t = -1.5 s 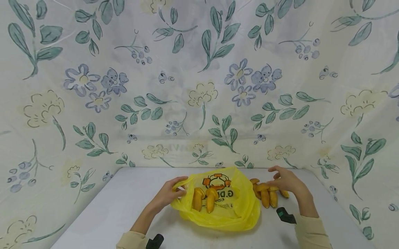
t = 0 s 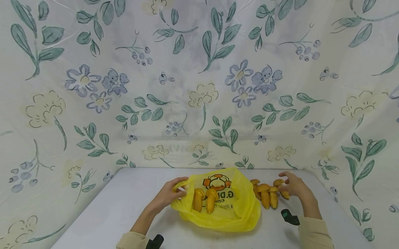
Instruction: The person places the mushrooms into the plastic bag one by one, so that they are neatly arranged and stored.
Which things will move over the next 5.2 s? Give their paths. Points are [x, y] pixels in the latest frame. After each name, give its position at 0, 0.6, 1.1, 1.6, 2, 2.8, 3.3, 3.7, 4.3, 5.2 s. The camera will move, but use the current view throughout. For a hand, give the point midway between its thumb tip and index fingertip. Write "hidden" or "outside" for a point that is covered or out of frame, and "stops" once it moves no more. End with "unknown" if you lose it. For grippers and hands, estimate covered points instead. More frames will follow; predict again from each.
yellow-brown mushroom: [283, 190] [283, 190] [282, 189] [282, 189] [281, 188] [281, 188] [283, 187] [283, 184] [280, 179] [275, 175]
right hand: [268, 181] [268, 184] [270, 184] [271, 185] [270, 185] [269, 184] [270, 183] [271, 180] [269, 175] [264, 173]

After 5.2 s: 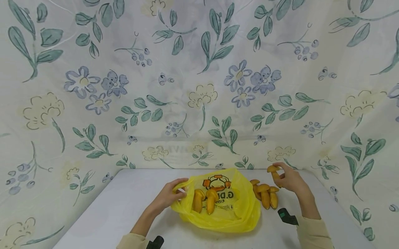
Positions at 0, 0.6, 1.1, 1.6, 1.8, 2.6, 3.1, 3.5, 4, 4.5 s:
yellow-brown mushroom: [275, 175] [270, 174] [262, 173] [255, 174] [252, 176] [242, 179] [237, 183] [233, 186] [227, 192] [225, 196]
right hand: [263, 173] [258, 171] [251, 172] [242, 173] [241, 174] [231, 177] [225, 181] [221, 185] [216, 190] [214, 194]

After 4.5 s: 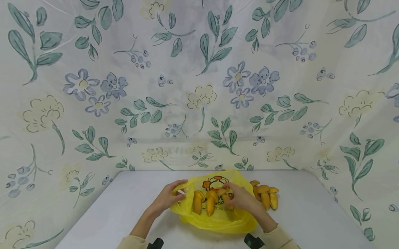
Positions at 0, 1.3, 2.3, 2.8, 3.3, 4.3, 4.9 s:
right hand: [213, 195] [213, 198] [217, 191] [223, 187] [227, 186] [253, 184] [259, 189]

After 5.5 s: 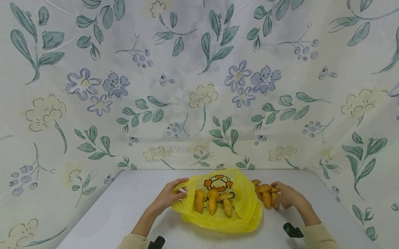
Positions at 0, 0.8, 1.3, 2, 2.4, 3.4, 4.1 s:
yellow-brown mushroom: [276, 199] [275, 198] [275, 198] [275, 198] [275, 197] [279, 190] [277, 183]
right hand: [261, 193] [263, 193] [263, 193] [264, 194] [263, 193] [268, 188] [265, 181]

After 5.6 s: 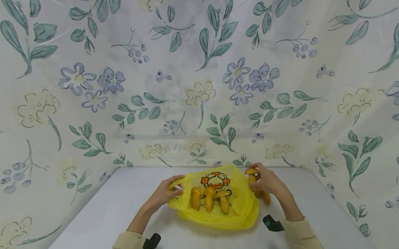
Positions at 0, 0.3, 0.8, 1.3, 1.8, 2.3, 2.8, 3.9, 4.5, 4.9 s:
yellow-brown mushroom: [252, 178] [247, 181] [238, 186] [230, 193] [232, 197] [233, 199] stops
right hand: [240, 176] [235, 179] [226, 184] [218, 190] [219, 193] [221, 195] [224, 191] [229, 183] [235, 180] [238, 178]

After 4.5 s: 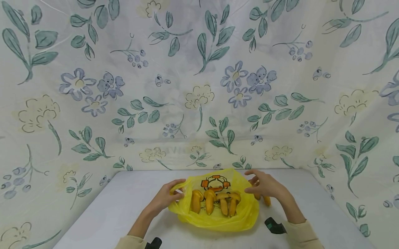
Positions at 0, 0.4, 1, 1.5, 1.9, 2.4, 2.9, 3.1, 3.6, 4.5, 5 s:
right hand: [234, 182] [238, 180] [240, 180] [243, 180] [246, 179] [249, 180] [252, 183] [252, 185] [252, 187] [253, 192] [252, 191]

